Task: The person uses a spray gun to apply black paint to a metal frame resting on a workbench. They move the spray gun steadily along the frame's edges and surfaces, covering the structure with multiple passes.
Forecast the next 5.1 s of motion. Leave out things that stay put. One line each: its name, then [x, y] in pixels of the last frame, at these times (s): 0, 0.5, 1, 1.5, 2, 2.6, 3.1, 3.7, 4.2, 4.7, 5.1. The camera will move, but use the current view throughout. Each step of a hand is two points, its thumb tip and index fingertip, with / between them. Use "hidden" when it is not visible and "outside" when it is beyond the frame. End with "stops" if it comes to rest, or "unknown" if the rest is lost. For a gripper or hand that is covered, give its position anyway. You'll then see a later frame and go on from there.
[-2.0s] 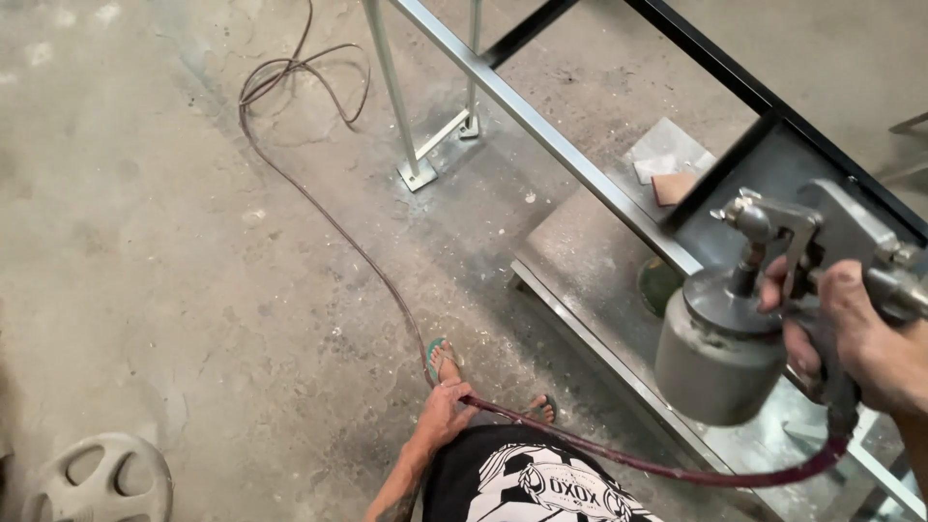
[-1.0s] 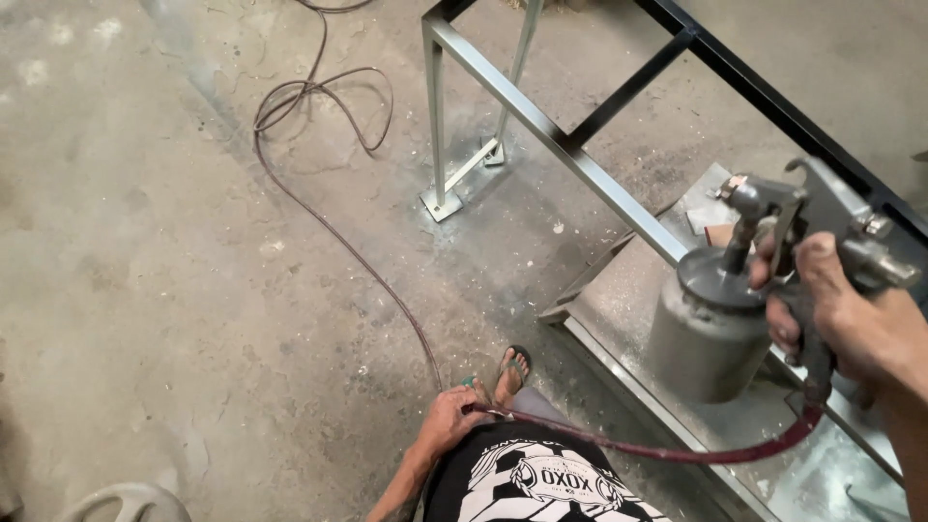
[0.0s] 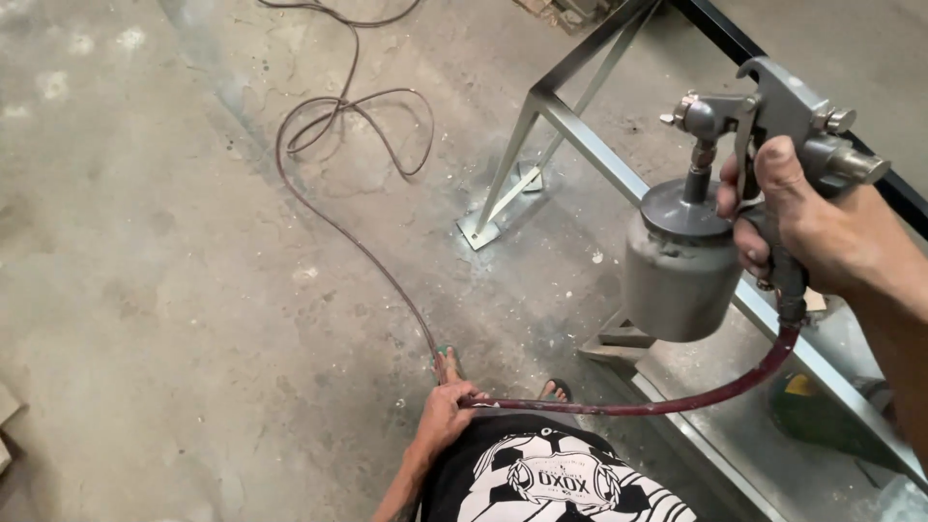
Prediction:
silver paint spray gun with cup: [721, 200] [647, 201] [709, 305] [709, 290] [672, 261] [833, 505] outside [633, 342] [711, 455] outside outside
long dark red air hose: [493, 403] [453, 395] [454, 391] [455, 388] [448, 387] [490, 418] [488, 464] [399, 407] [415, 418] [494, 473] [540, 501]
left hand: [484, 404]/[482, 405] [442, 379]/[437, 387] [456, 376]/[442, 383] [458, 371]/[448, 377] [449, 370]/[439, 378] [498, 405]/[483, 405] [493, 459]/[483, 454] [397, 393]/[393, 397] [409, 406]/[406, 409] [477, 467]/[486, 465] [526, 494]/[535, 494]
right hand: [767, 139]/[719, 181] [703, 131]/[658, 182] [775, 269]/[722, 300] [781, 256]/[726, 284] [729, 219]/[679, 257] outside/[857, 504] outside [685, 289]/[640, 322] [796, 413]/[733, 434] outside outside

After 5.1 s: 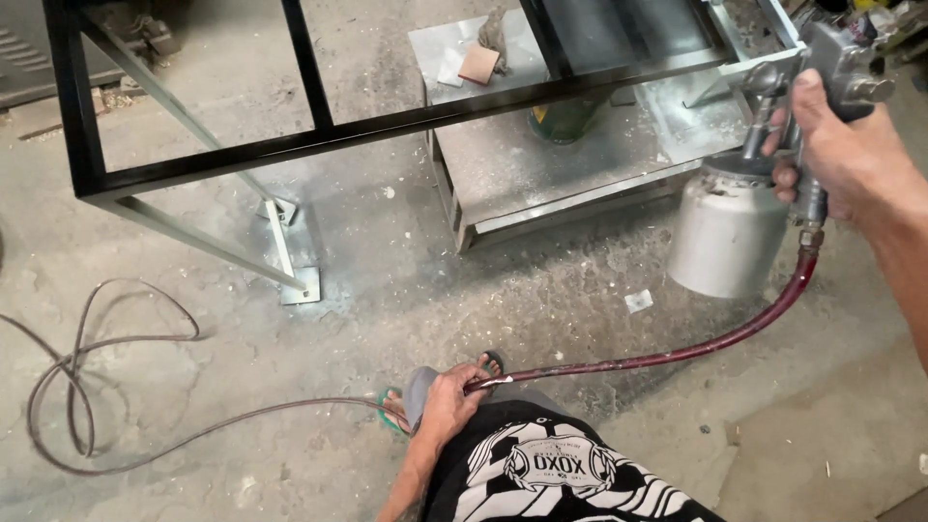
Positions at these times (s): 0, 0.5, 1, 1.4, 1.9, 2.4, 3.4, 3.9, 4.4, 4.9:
silver paint spray gun with cup: [766, 162] [667, 171] [596, 157] [751, 132] [885, 93] [889, 125] [760, 233] [733, 280] [795, 216] [803, 183]
long dark red air hose: [496, 381] [478, 387] [454, 369] [500, 334] [581, 307] [614, 315] [560, 333] [559, 384] [614, 384] [632, 363]
left hand: [485, 391]/[489, 383] [454, 394]/[468, 383] [446, 356]/[445, 360] [495, 336]/[494, 334] [576, 312]/[575, 309] [614, 321]/[618, 304] [753, 299]/[764, 298] [738, 354]/[745, 352] [806, 283]/[811, 292] [799, 262]/[811, 272]
right hand: [798, 71]/[774, 128] [683, 100]/[665, 152] [609, 100]/[588, 148] [773, 51]/[752, 113] [924, 11]/[893, 70] outside/[883, 122] [788, 227]/[768, 219] [764, 272]/[736, 279] [852, 182]/[807, 212] [862, 147]/[825, 187]

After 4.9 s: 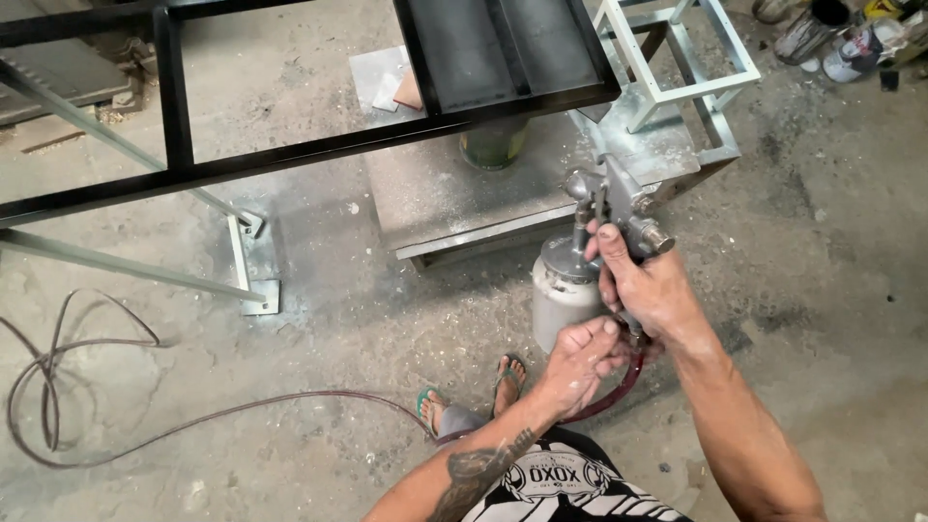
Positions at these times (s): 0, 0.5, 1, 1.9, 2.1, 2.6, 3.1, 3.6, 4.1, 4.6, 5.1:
silver paint spray gun with cup: [592, 246] [675, 226] [553, 257] [646, 245] [566, 266] [340, 321] [351, 335] [361, 345] [173, 369] [11, 377] [26, 376]
long dark red air hose: [420, 423] [594, 382] [571, 404] [483, 400] [448, 428] [346, 500] [329, 491] [309, 486] outside outside outside
left hand: [610, 326]/[621, 337] [578, 388]/[589, 378] [554, 398]/[562, 392] [473, 412]/[469, 410] [436, 440]/[429, 444] outside/[333, 518] [315, 510]/[313, 509] [298, 498]/[295, 497] outside outside outside
right hand: [608, 219]/[587, 257] [698, 190]/[681, 221] [564, 262]/[548, 258] [663, 232]/[664, 235] [571, 264]/[579, 254] [333, 332]/[352, 320] [344, 344]/[367, 326] [354, 341]/[378, 331] [159, 379]/[184, 360] outside/[30, 368] [6, 402]/[50, 371]

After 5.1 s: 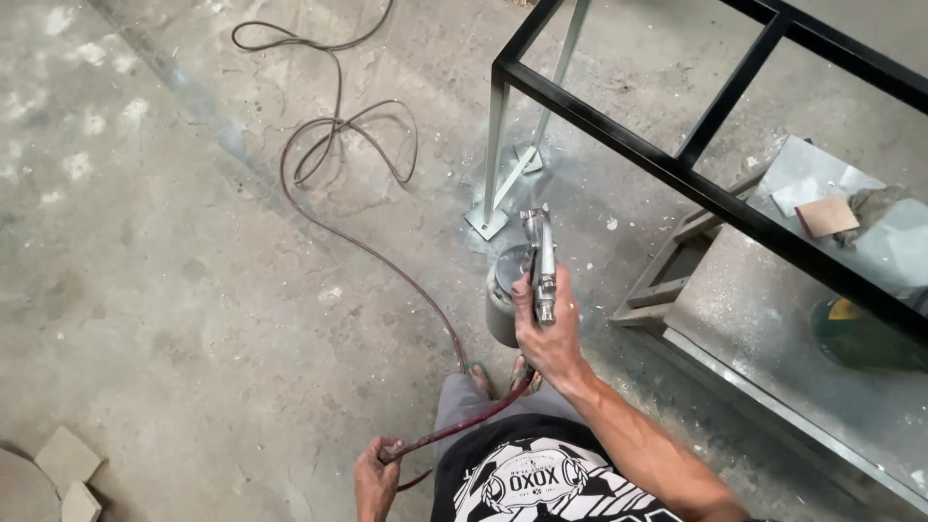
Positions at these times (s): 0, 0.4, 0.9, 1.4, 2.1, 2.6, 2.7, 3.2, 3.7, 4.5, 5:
silver paint spray gun with cup: [525, 273] [518, 272] [551, 358] [405, 261] [737, 457] outside outside outside outside outside outside
long dark red air hose: [418, 444] [403, 415] [374, 370] [346, 389] [449, 428] [544, 478] [556, 487] outside outside outside outside
left hand: [398, 440]/[400, 453] [385, 417]/[389, 412] [352, 367]/[360, 363] [328, 390]/[336, 382] [436, 431]/[439, 422] [527, 484]/[529, 475] [539, 491]/[536, 484] outside outside outside outside
right hand: [515, 289]/[525, 273] [512, 297]/[520, 286] [557, 366]/[580, 357] [393, 277]/[414, 258] [772, 448]/[751, 450] outside outside outside outside outside outside

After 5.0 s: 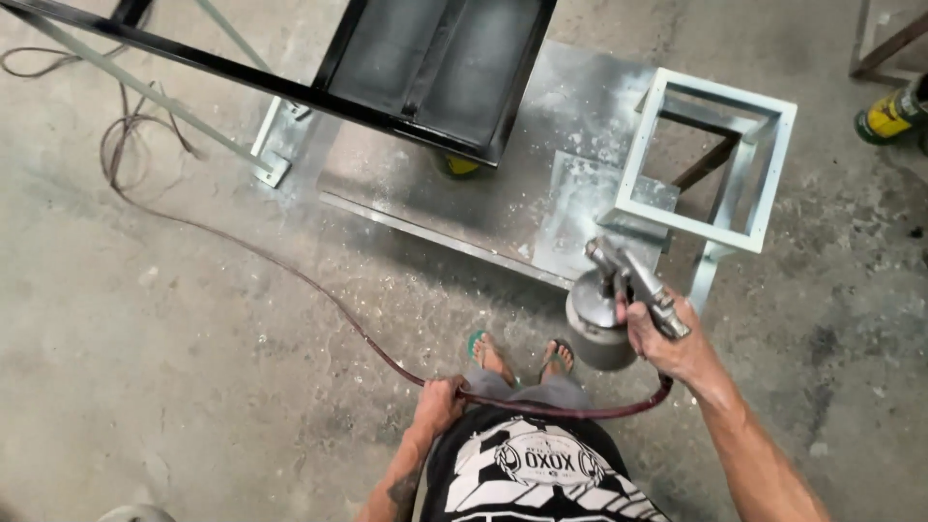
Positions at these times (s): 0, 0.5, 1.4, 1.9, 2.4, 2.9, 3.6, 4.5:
silver paint spray gun with cup: [612, 297] [638, 251] [659, 128] [609, 202] [594, 206] [576, 202] [534, 283] [553, 225]
long dark red air hose: [486, 400] [508, 388] [493, 340] [479, 343] [440, 301] [419, 286] [403, 327] [406, 319]
left hand: [460, 400]/[465, 390] [481, 391]/[486, 384] [476, 350]/[475, 352] [465, 353]/[465, 355] [423, 302]/[420, 297] [402, 283]/[402, 287] [382, 305]/[378, 308] [390, 314]/[389, 319]
right hand: [630, 314]/[616, 315] [659, 252]/[642, 268] [687, 101]/[662, 138] [646, 213]/[612, 196] [630, 220]/[604, 199] [614, 208]/[593, 192] [567, 307]/[542, 280] [591, 231]/[573, 216]

